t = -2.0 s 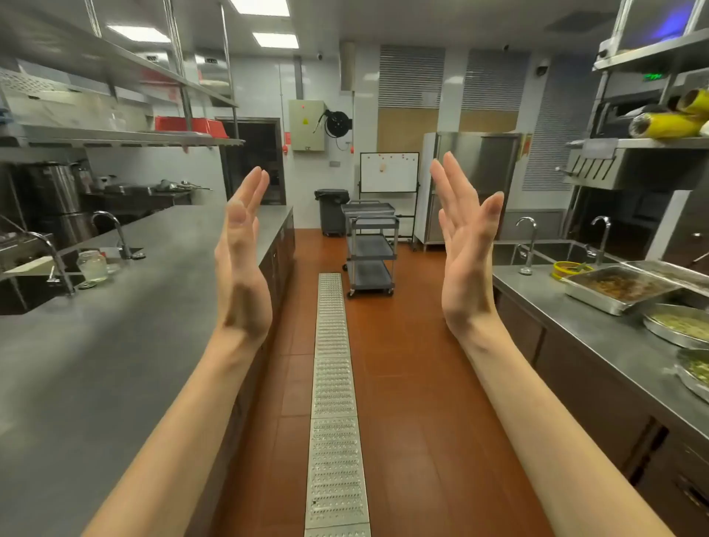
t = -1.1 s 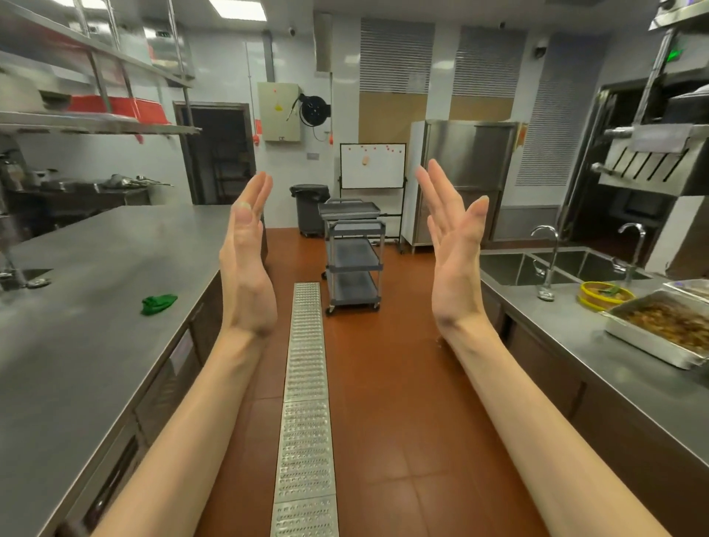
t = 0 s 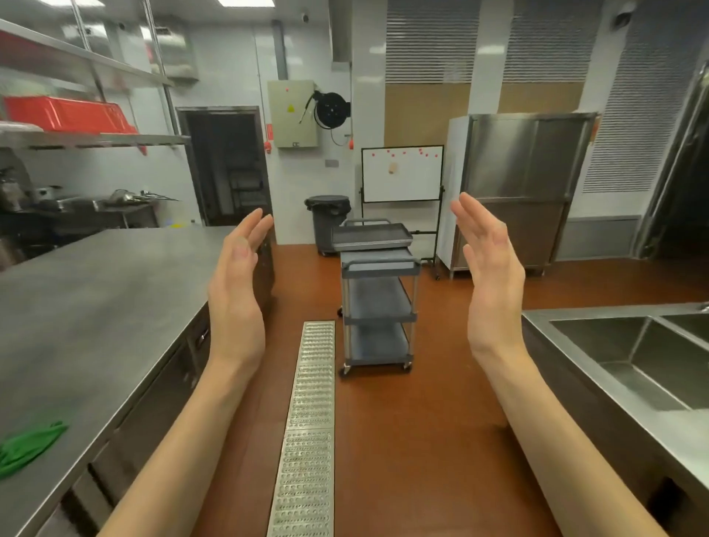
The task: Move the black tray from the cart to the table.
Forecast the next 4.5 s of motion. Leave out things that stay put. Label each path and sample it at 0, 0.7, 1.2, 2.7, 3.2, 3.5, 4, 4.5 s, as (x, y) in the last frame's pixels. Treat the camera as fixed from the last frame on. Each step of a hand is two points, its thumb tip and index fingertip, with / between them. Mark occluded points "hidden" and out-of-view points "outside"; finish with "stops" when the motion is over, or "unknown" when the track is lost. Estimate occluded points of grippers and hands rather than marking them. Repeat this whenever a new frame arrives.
left hand: (240, 240)/(260, 211) (308, 185)/(314, 174) (322, 176)/(326, 169) (315, 179)/(320, 176) (343, 185)/(349, 185) (353, 191)/(359, 192) (360, 215)/(365, 215) (356, 228)/(358, 227)
right hand: (493, 225)/(464, 196) (396, 177)/(387, 168) (379, 172)/(374, 164) (346, 181)/(350, 177) (362, 190)/(370, 191) (367, 202)/(373, 202) (361, 221)/(366, 223) (359, 240)/(361, 240)

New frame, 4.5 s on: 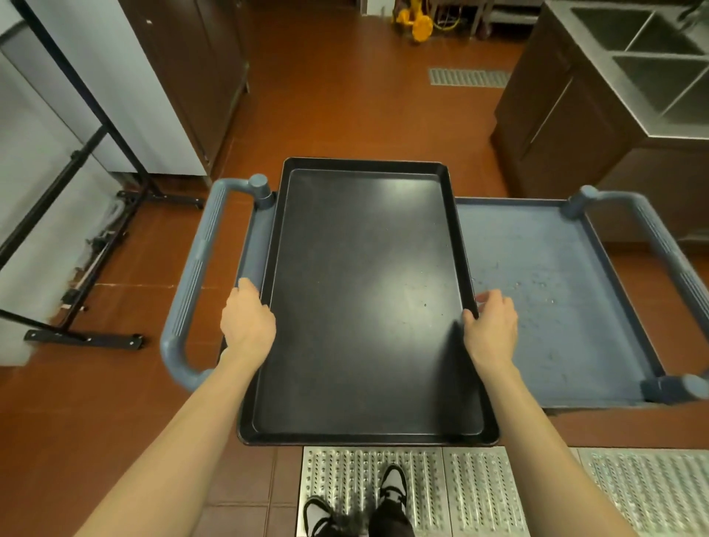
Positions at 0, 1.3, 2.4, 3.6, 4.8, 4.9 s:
black baking tray: (367, 288) (368, 295) (570, 327) hidden hidden hidden
left hand: (261, 307)/(254, 299) (260, 288)/(256, 297) (458, 217)/(437, 228) unknown
right hand: (468, 312)/(479, 304) (473, 297)/(483, 316) outside unknown

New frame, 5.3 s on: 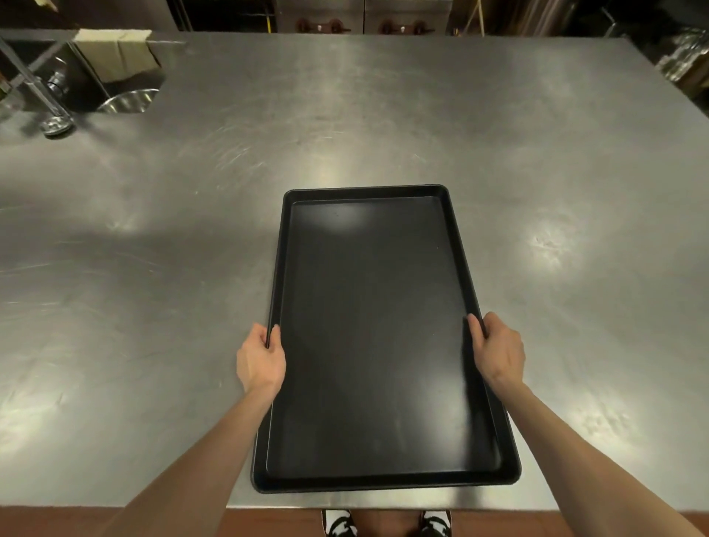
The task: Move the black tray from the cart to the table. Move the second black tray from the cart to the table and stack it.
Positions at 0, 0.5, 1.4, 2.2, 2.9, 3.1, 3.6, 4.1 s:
black baking tray: (376, 323) (376, 324) (377, 329) (579, 526) hidden hidden hidden hidden
left hand: (273, 328)/(269, 349) (275, 329)/(271, 345) (280, 329)/(269, 343) outside unknown

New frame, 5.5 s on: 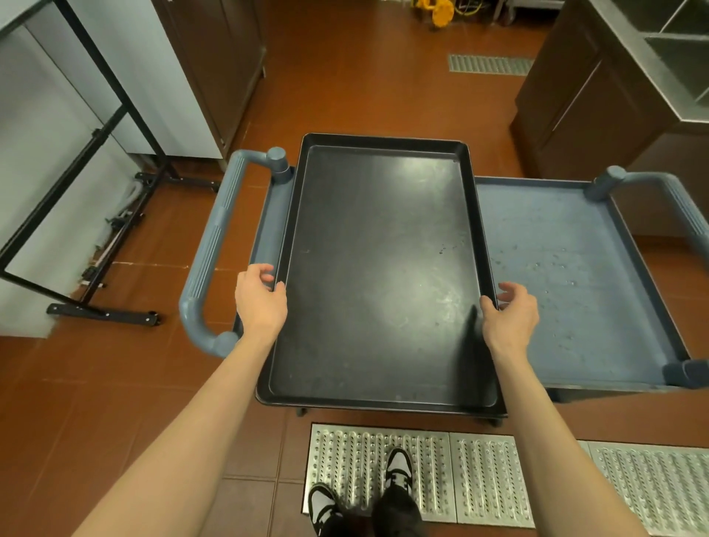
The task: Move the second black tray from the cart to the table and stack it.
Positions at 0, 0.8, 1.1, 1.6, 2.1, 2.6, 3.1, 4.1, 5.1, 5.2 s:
black baking tray: (383, 264) (386, 264) (385, 263) (384, 265) (392, 253) (493, 258) outside hidden hidden hidden
left hand: (278, 283)/(270, 269) (279, 279)/(272, 266) (282, 286)/(264, 276) (278, 283)/(270, 281) (273, 261)/(267, 269) (336, 223)/(324, 243) (601, 274)/(584, 291) outside unknown
right hand: (484, 299)/(499, 287) (491, 294)/(500, 295) (490, 293)/(498, 295) (491, 292)/(497, 295) (512, 291)/(516, 299) (635, 314)/(637, 331) outside unknown

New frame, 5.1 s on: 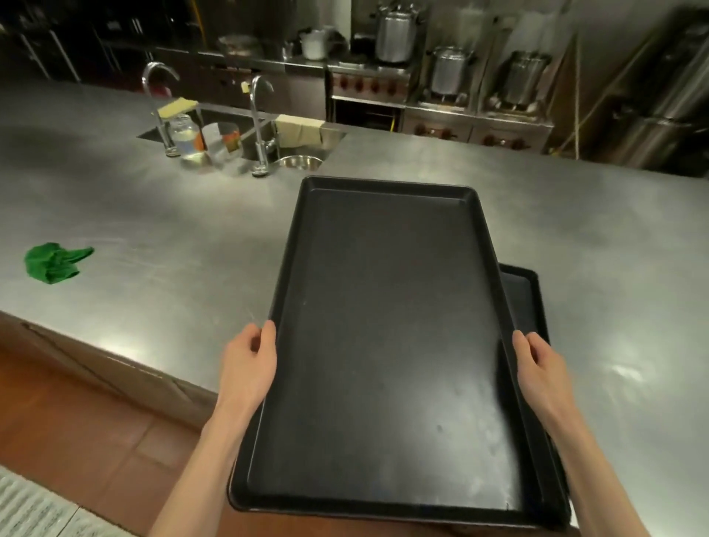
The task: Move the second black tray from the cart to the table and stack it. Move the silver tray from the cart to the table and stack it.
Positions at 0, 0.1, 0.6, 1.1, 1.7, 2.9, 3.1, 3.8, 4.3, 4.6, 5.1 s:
black baking tray: (393, 327) (432, 326) (528, 344) (514, 335) (513, 336) (493, 332) (492, 333) (492, 335) (531, 318) stops
left hand: (269, 322)/(263, 356) (303, 324)/(291, 352) (387, 345)/(375, 361) (392, 346)/(390, 359) (391, 349)/(393, 360) (386, 345)/(384, 356) (385, 346)/(383, 357) (386, 346)/(381, 359) (424, 299)/(420, 288) (456, 243)/(462, 230) (667, 290)/(703, 286)
right hand: (515, 332)/(526, 362) (537, 342)/(556, 375) (592, 393)/(615, 416) (576, 384)/(586, 402) (569, 386)/(581, 402) (552, 383)/(556, 394) (551, 383)/(554, 393) (552, 384)/(558, 393) (578, 337)/(571, 321) (637, 312)/(612, 284) outside

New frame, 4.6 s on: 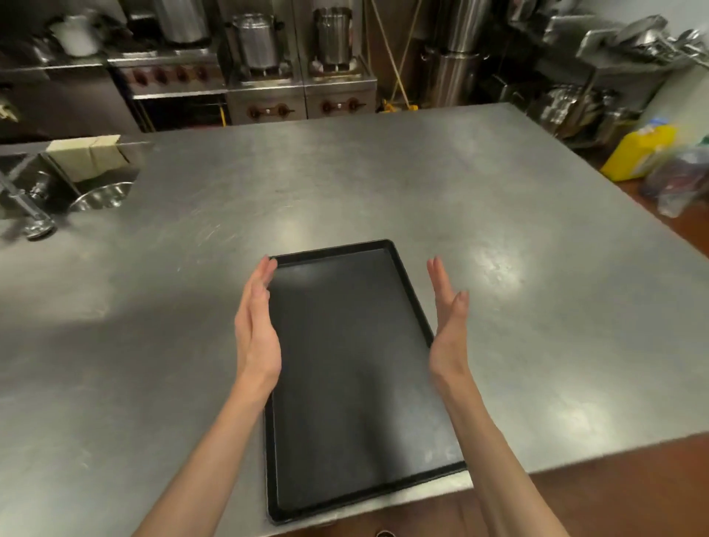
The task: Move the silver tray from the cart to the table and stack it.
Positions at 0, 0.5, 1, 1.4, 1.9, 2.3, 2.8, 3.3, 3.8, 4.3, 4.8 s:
left hand: (260, 284)/(269, 259) (461, 292)/(493, 268) unknown
right hand: (461, 289)/(436, 262) outside unknown

